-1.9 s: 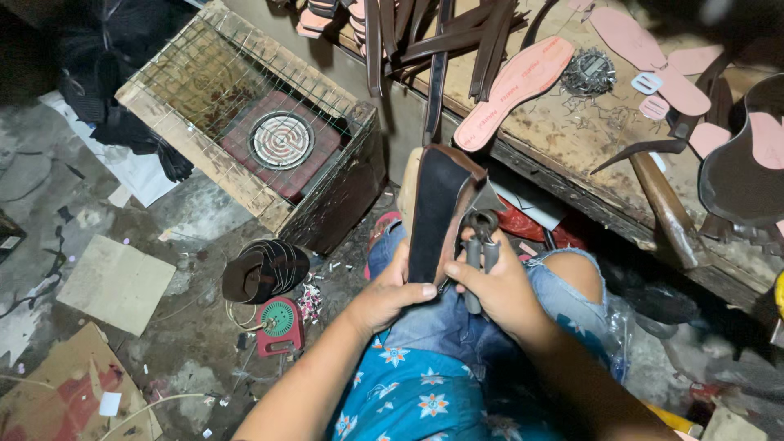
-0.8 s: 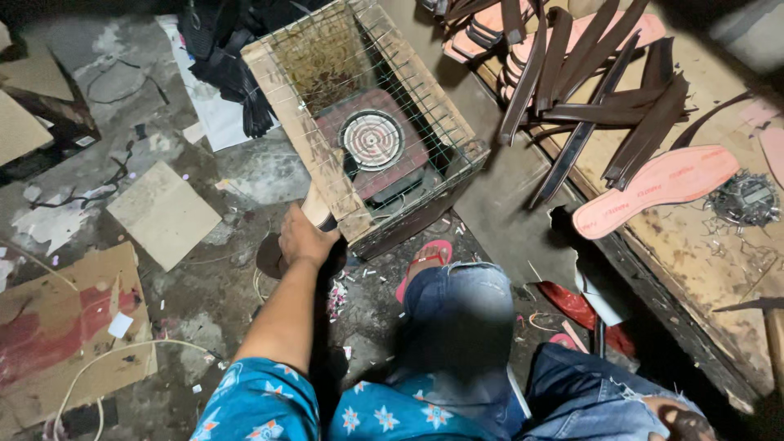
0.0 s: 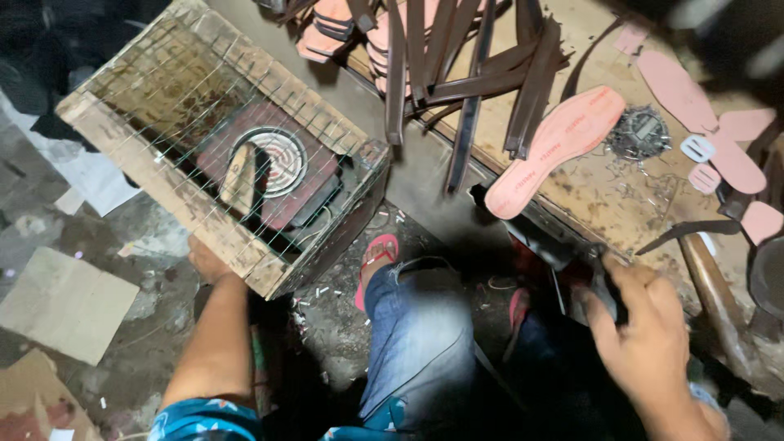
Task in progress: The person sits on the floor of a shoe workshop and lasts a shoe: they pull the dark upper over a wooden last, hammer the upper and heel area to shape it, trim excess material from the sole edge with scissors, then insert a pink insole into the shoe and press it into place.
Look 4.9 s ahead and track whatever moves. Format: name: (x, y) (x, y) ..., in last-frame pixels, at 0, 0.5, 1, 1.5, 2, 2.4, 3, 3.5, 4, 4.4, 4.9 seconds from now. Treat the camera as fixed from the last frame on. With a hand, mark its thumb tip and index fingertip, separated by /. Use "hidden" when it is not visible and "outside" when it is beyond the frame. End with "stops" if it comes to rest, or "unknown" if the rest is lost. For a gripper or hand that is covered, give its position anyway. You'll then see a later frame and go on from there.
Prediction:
dark shoe on wooden last: (244, 181) (241, 182) (240, 180) (202, 329) (358, 335) (420, 341) (483, 435) (475, 432) outside outside outside
metal lasting pincers: (604, 282) (591, 190) (586, 191) (605, 274) (436, 339) (467, 330) outside outside (451, 431) outside (481, 432)
left hand: (231, 219)/(216, 215) (234, 222)/(210, 212) (232, 220)/(210, 212) (214, 329)/(229, 326) outside/(391, 340) (416, 345)/(434, 332) (476, 385)/(479, 376) (457, 382)/(454, 382) outside/(465, 398) outside/(457, 414) outside/(486, 418)
right hand: (590, 302)/(612, 270) (583, 214)/(609, 191) (583, 216)/(607, 196) (594, 274)/(594, 245) (414, 395)/(420, 340) (449, 359)/(461, 320) outside/(514, 435) outside outside outside/(488, 425) outside

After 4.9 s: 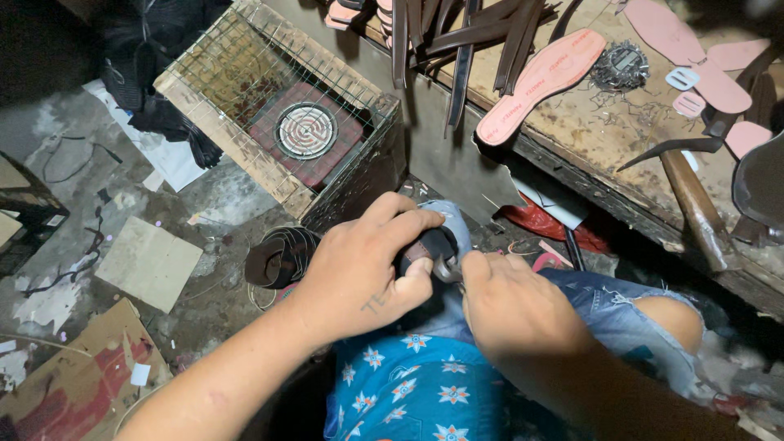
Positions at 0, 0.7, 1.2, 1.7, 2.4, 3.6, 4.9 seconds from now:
dark shoe on wooden last: (426, 252) (410, 247) (399, 248) (391, 247) (390, 248) (384, 251) (490, 271)
metal lasting pincers: (450, 269) (421, 265) (410, 272) (400, 274) (389, 276) (379, 284) hidden
left hand: (424, 269)/(437, 221) (400, 254)/(411, 223) (385, 264)/(397, 235) (376, 260)/(380, 232) (368, 265)/(369, 235) (356, 268)/(344, 238) (443, 257)/(440, 246)
right hand: (471, 297)/(476, 282) (438, 284)/(445, 268) (413, 297)/(434, 283) (413, 287)/(430, 280) (392, 297)/(419, 285) (377, 305)/(400, 289) (563, 405)/(560, 350)

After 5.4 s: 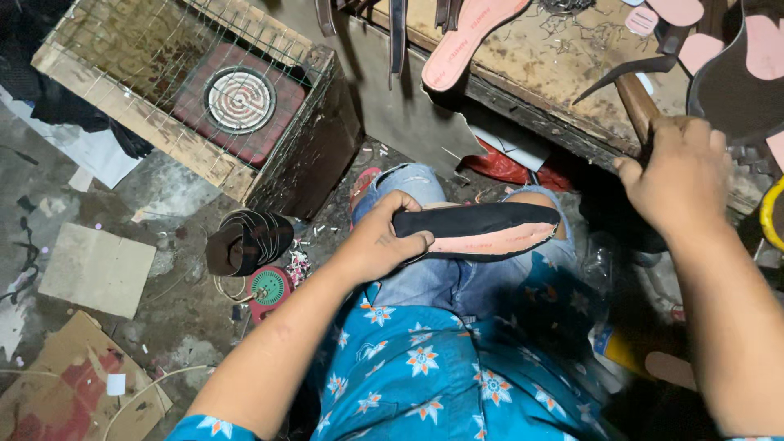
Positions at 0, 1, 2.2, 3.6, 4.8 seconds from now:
dark shoe on wooden last: (475, 230) (477, 221) (481, 224) (526, 248) (536, 237)
wooden-handled cobbler's hammer: (642, 116) (537, 234) (588, 105) (618, 114) (618, 114)
left hand: (432, 239)/(419, 213) (430, 249)/(428, 192) (437, 252)/(436, 195) (547, 262)/(563, 206) (559, 245)/(570, 212)
right hand: (619, 169)/(658, 135) (513, 266)/(517, 248) (585, 154)/(612, 114) (580, 273)/(579, 258) (565, 274)/(576, 257)

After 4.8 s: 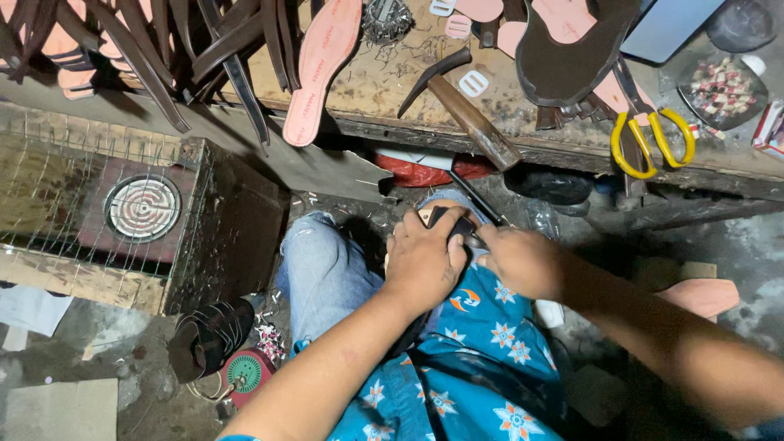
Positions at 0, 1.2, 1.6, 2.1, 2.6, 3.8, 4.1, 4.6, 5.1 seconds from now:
dark shoe on wooden last: (439, 245) (443, 244) (443, 246) (441, 248) (388, 298) (363, 327) (362, 325) (356, 311) (394, 259)
metal lasting pincers: (475, 243) (477, 246) (490, 246) (483, 250) (418, 303) (408, 315) (396, 324) (430, 320) (493, 349)
left hand: (460, 245)/(460, 211) (466, 245)/(472, 219) (470, 250)/(475, 223) (465, 254)/(467, 223) (395, 302)/(392, 271) (368, 332)/(365, 298) (371, 334)/(384, 298) (360, 309)/(360, 273) (408, 290)/(411, 225)
right hand: (483, 265)/(488, 246) (496, 255)/(490, 227) (490, 272)/(495, 253) (487, 275)/(491, 255) (446, 303)/(448, 298) (440, 337)/(431, 302) (421, 343)/(419, 314) (453, 338)/(454, 312) (485, 186)/(500, 137)

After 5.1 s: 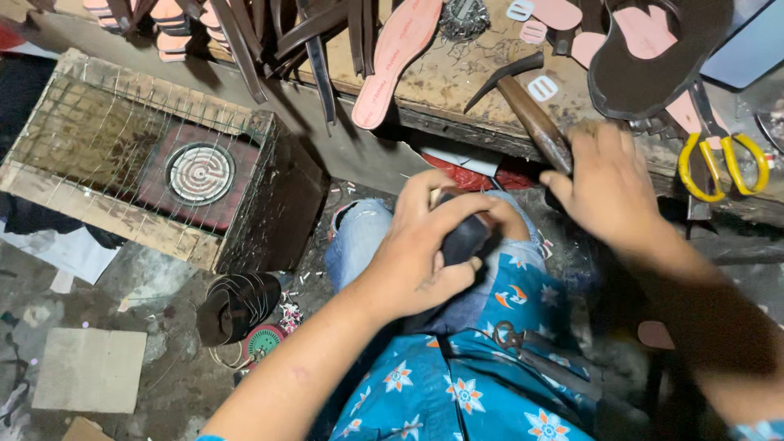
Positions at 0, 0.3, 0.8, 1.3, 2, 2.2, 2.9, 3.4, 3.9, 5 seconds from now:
dark shoe on wooden last: (461, 239) (434, 248) (429, 237) (427, 233) (425, 235) (425, 237) (424, 239) (425, 237) (426, 236) (425, 254)
wooden-handled cobbler's hammer: (529, 116) (530, 104) (591, 246) (544, 245) (540, 241) (698, 259) (603, 234) (521, 256) (548, 247) (548, 245)
left hand: (467, 272)/(485, 206) (488, 269)/(519, 219) (475, 264)/(480, 204) (471, 256)/(477, 199) (473, 261)/(472, 209) (475, 261)/(474, 210) (475, 265)/(470, 215) (476, 260)/(461, 191) (475, 262)/(477, 208) (472, 273)/(460, 218)
right hand: (543, 188)/(566, 141) (541, 144)/(560, 116) (576, 240)/(574, 271) (524, 254)/(514, 231) (538, 270)/(539, 235) (579, 245)/(582, 245) (551, 256)/(548, 215) (512, 267)/(512, 241) (535, 270)/(548, 255) (566, 293)/(562, 258)

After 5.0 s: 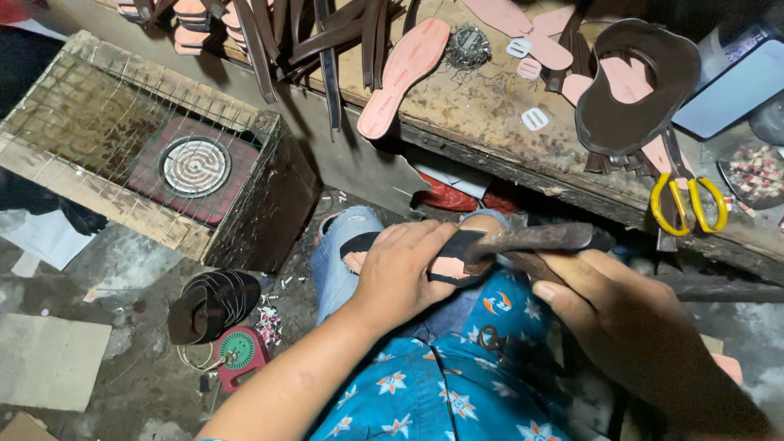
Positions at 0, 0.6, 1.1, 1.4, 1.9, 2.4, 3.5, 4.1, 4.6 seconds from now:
dark shoe on wooden last: (419, 257) (403, 260) (302, 248) (323, 294) (341, 296) (334, 296) (359, 290) (354, 260) (351, 290)
wooden-handled cobbler's hammer: (534, 257) (524, 267) (445, 269) (417, 274) (394, 259) (439, 252) (507, 258) (443, 232) (416, 232)
left hand: (461, 279)/(454, 225) (429, 285)/(412, 227) (246, 242)/(247, 198) (255, 208)/(287, 213) (309, 202)/(326, 215) (301, 210)/(320, 214) (342, 237)/(382, 255) (366, 279)/(345, 230) (374, 327)/(326, 261)
right hand: (547, 304)/(545, 272) (531, 301)/(526, 258) (448, 307)/(441, 268) (431, 306)/(421, 274) (398, 289)/(410, 266) (433, 281)/(427, 261) (482, 288)/(479, 272) (407, 280)/(414, 245) (388, 285)/(389, 249)

